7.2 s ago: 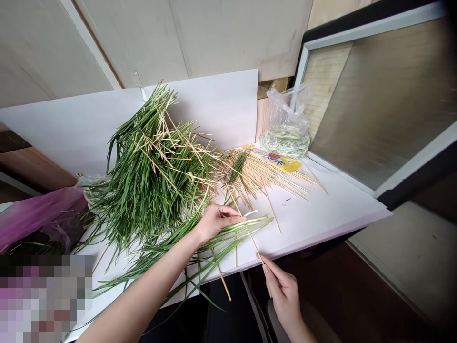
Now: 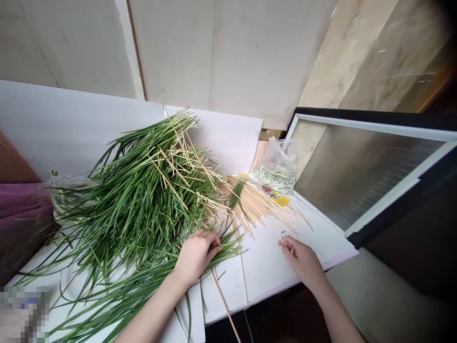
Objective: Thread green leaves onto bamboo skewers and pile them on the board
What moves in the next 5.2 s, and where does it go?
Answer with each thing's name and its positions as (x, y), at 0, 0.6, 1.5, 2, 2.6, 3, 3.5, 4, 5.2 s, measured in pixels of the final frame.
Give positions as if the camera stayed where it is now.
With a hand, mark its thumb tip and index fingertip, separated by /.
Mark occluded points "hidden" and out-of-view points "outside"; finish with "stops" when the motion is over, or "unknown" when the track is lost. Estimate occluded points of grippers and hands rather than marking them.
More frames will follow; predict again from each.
bamboo skewer: (277, 233) (230, 258) (229, 260) (230, 259) (231, 260) (231, 258) (232, 258) (240, 256) (235, 253)
long green leaf: hidden (191, 249) (190, 246) (191, 247) (191, 248) (191, 250) (194, 256) (203, 277) (204, 281)
left hand: (218, 245)/(219, 246) (218, 239)/(218, 236) (216, 234)/(215, 229) (216, 234)/(214, 230) (215, 236)/(213, 235) (214, 234)/(216, 234) (219, 241)/(220, 242) (234, 274)/(243, 271) (219, 231)/(218, 225)
right hand: (283, 248)/(279, 251) (246, 286)/(237, 294) (245, 285)/(236, 297) (247, 286)/(237, 296) (247, 287)/(238, 295) (247, 284)/(238, 293) (247, 285)/(238, 293) (250, 281)/(241, 289) (248, 276)/(243, 292)

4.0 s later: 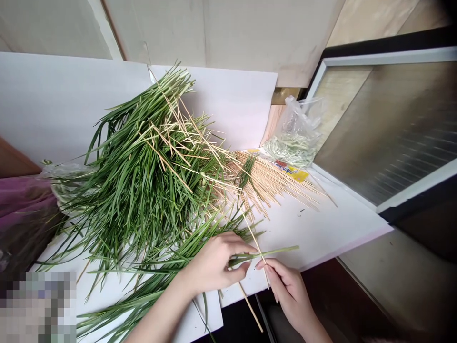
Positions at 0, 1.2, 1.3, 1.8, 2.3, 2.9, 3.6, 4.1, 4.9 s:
long green leaf: hidden (203, 241) (203, 242) (204, 240) (203, 240) (203, 239) (204, 242) (206, 258) (210, 265)
left hand: (248, 261)/(259, 257) (228, 215)/(227, 208) (229, 214)/(227, 208) (230, 216)/(228, 212) (230, 216)/(228, 212) (228, 216)/(227, 213) (229, 217)/(229, 217) (244, 237)/(246, 241) (241, 245)/(240, 244)

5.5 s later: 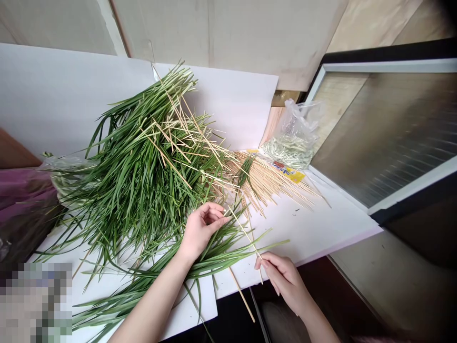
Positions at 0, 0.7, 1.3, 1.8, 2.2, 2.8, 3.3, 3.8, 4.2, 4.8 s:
long green leaf: (194, 236) (193, 232) (194, 232) (194, 232) (196, 235) (197, 237) (201, 240) (207, 246) (207, 254) (215, 260)
left hand: (231, 218)/(224, 212) (228, 212)/(225, 208) (227, 212)/(226, 208) (227, 213)/(226, 208) (226, 210)/(226, 208) (226, 211)/(225, 210) (228, 213)/(226, 211) (230, 213)/(226, 215) (250, 238)/(243, 241) (244, 236)/(246, 238)

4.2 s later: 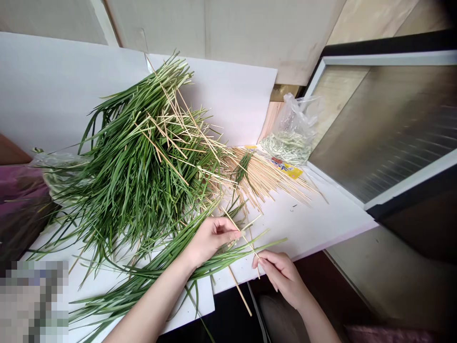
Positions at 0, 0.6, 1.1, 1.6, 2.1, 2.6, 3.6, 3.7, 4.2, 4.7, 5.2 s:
long green leaf: (204, 251) (211, 256) hidden hidden hidden hidden hidden hidden hidden hidden hidden
long green leaf: hidden hidden hidden hidden (193, 239) (195, 239) (196, 238) (196, 238) (197, 239) (198, 240) (203, 245)
left hand: (247, 234)/(240, 237) (240, 232)/(242, 234) (230, 237)/(233, 237) (227, 236)/(230, 234) (220, 207)/(216, 200) (224, 210)/(223, 206) (224, 211)/(222, 207) (224, 211)/(222, 206) (225, 211)/(223, 209) (225, 212)/(224, 210) (228, 214)/(227, 219)

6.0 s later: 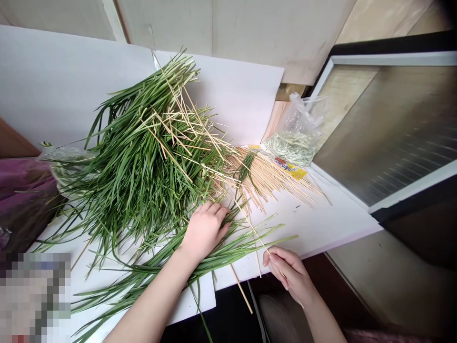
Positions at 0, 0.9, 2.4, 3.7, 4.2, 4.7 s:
left hand: (228, 223)/(229, 215) (230, 219)/(229, 215) (231, 210)/(230, 204) (230, 208)/(231, 202) (231, 210)/(232, 205) (230, 207)/(231, 202)

